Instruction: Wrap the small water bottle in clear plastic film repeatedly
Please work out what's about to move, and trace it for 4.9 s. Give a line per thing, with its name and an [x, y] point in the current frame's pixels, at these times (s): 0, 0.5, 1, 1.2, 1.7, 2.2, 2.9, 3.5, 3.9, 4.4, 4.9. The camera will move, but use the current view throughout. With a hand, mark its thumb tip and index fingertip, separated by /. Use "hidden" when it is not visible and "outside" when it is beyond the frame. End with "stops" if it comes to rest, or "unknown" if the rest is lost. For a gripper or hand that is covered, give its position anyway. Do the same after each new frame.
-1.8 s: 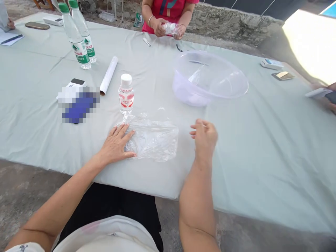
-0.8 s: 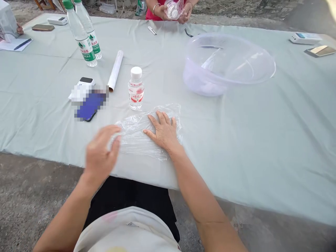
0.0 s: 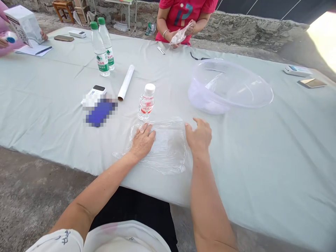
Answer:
small water bottle with red label: [146, 103] [159, 91] [174, 139] [169, 141] [171, 142] [171, 142] [171, 142] [157, 138] [146, 140] [152, 145] [151, 142]
clear plastic film sheet: [159, 146] [151, 144] [151, 144] [151, 144] [153, 144] [153, 142] [153, 140] [148, 140] [145, 135] [147, 139] [147, 141]
left hand: [152, 137]/[155, 134] [158, 141]/[156, 129] [159, 141]/[157, 129] [159, 140]/[157, 129] [160, 140]/[156, 129] [161, 140]/[157, 127] [161, 136]/[154, 125] [150, 128]/[150, 120] [152, 130]/[146, 129] [156, 130]/[151, 126] [154, 131]/[147, 115]
right hand: [183, 123]/[188, 116] [149, 102]/[155, 94] [169, 139]/[178, 139] [167, 139]/[178, 137] [183, 132]/[181, 133] [175, 123]/[176, 123] [188, 123]/[189, 130] [157, 140]/[162, 138] [143, 146]/[145, 137] [143, 169]/[138, 167] [152, 121]/[147, 121]

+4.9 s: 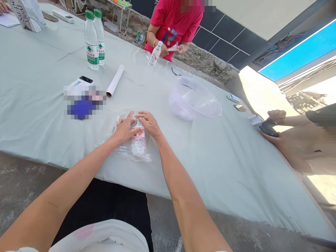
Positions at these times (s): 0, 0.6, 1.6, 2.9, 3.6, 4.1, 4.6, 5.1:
small water bottle with red label: [138, 138] [129, 139] [131, 135] [132, 122] [138, 114] [156, 97] [166, 88] [174, 58]
small water bottle with red label: [155, 55] [155, 55] [155, 55] [155, 55] [155, 55] [155, 55] [155, 55] [146, 65]
clear plastic film sheet: [132, 139] [126, 138] [131, 135] [131, 122] [137, 114] [156, 97] [166, 88] [174, 58]
left hand: [141, 128]/[135, 113] [132, 127]/[135, 131] [124, 149]/[126, 135] [115, 110]/[116, 114] [123, 101]/[129, 106] [135, 102]/[145, 104] [143, 105]/[146, 105] [132, 99]/[132, 97]
right hand: [139, 119]/[135, 119] [138, 117]/[143, 126] [137, 124]/[140, 127] [154, 128]/[151, 129] [162, 108]/[157, 111] [174, 64]/[167, 70] [168, 61]/[169, 69] [146, 64]/[148, 62]

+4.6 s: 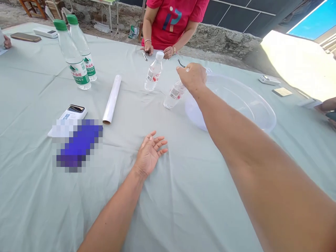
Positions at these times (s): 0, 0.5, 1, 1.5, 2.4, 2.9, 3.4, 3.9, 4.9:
small water bottle with red label: [176, 92] [181, 60] stops
small water bottle with red label: [154, 72] [149, 79] [144, 135] [139, 135] stops
clear plastic film sheet: [176, 92] [186, 64] stops
clear plastic film sheet: hidden hidden hidden [226, 120] [263, 115] [272, 199] [206, 208] [230, 210] [177, 202]
left hand: [152, 135]/[155, 131] [135, 133]/[134, 125] [152, 142]/[131, 121] [150, 142]/[132, 130] [200, 184]/[210, 170] [203, 176]/[204, 178] [187, 183]/[184, 181] [220, 202]/[202, 170] [214, 213]/[221, 215]
right hand: [177, 61]/[179, 71] [146, 70]/[148, 67] [145, 125]/[146, 117] [223, 127]/[222, 123] [253, 114]/[249, 99] [231, 188]/[219, 174] [201, 186]/[189, 179] [198, 179]/[193, 180] [192, 178]/[187, 177]

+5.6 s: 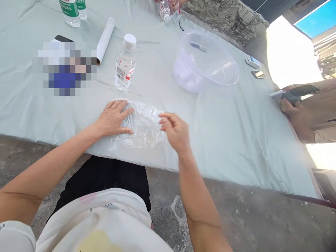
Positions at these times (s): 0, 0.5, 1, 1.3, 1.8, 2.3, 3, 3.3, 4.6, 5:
small water bottle with red label: [125, 64] [125, 64] [125, 64] [131, 86] [141, 120] [141, 123] [137, 123] [131, 123] [137, 122] [138, 123]
clear plastic film sheet: [139, 126] [128, 131] [121, 124] [121, 124] [121, 124] [117, 118] [116, 110] [139, 115] [142, 120] [145, 125]
left hand: [131, 131]/[133, 110] [121, 141]/[127, 117] [106, 136]/[111, 108] [107, 136]/[111, 108] [110, 132]/[113, 105] [103, 114]/[104, 95] [89, 106]/[87, 79] [105, 86]/[96, 66] [118, 126]/[114, 132] [86, 126]/[84, 129]
right hand: [163, 120]/[158, 120] [138, 112]/[142, 104] [128, 82]/[139, 65] unknown

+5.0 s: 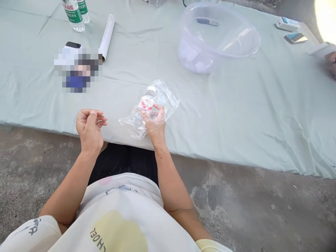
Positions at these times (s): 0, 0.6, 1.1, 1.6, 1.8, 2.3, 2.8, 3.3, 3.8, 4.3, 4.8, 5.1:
small water bottle with red label: [145, 110] [144, 107] [144, 108] [136, 110] [132, 102] [157, 89] [163, 86] [146, 22] [150, 13] [154, 2] stops
clear plastic film sheet: [151, 111] [156, 110] [156, 110] [144, 109] [132, 103] [157, 89] [163, 86] [146, 21] [150, 13] [154, 2] stops
clear plastic film sheet: hidden hidden hidden hidden hidden hidden hidden hidden hidden hidden [209, 48] [202, 10]
left hand: [97, 113]/[97, 117] [142, 122]/[144, 113] [140, 125]/[144, 113] [132, 118]/[133, 105] [121, 96]/[121, 93] [145, 85]/[142, 81] [152, 76]/[155, 89] [136, 76]/[146, 80] [144, 78]/[148, 83] [145, 79]/[148, 84] [146, 77]/[150, 82] [142, 73]/[147, 77]

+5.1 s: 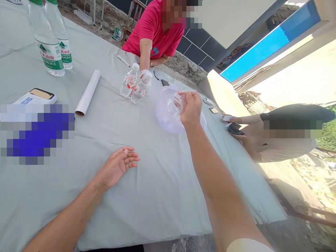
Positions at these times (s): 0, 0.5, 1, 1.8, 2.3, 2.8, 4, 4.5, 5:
small water bottle with red label: [130, 80] [130, 80] [130, 80] [130, 80] [130, 80] [130, 80] [129, 82] [135, 106] [145, 175]
clear plastic film sheet: [177, 104] [130, 156] [138, 160] [126, 176] [129, 189] [125, 191] [122, 178] stops
left hand: [129, 149]/[133, 149] [121, 143]/[121, 145] [116, 140]/[114, 141] [101, 154]/[106, 147] [100, 163]/[109, 156] [113, 170]/[123, 166] [120, 182]/[112, 152] [118, 181]/[111, 150] [118, 180]/[111, 150]
right hand: [186, 94]/[182, 97] [149, 148]/[147, 151] [158, 145]/[155, 149] [149, 156]/[144, 150] [171, 161]/[165, 155] [128, 153]/[125, 153] [123, 88]/[136, 82] [134, 105]/[131, 107] [143, 169]/[152, 175]

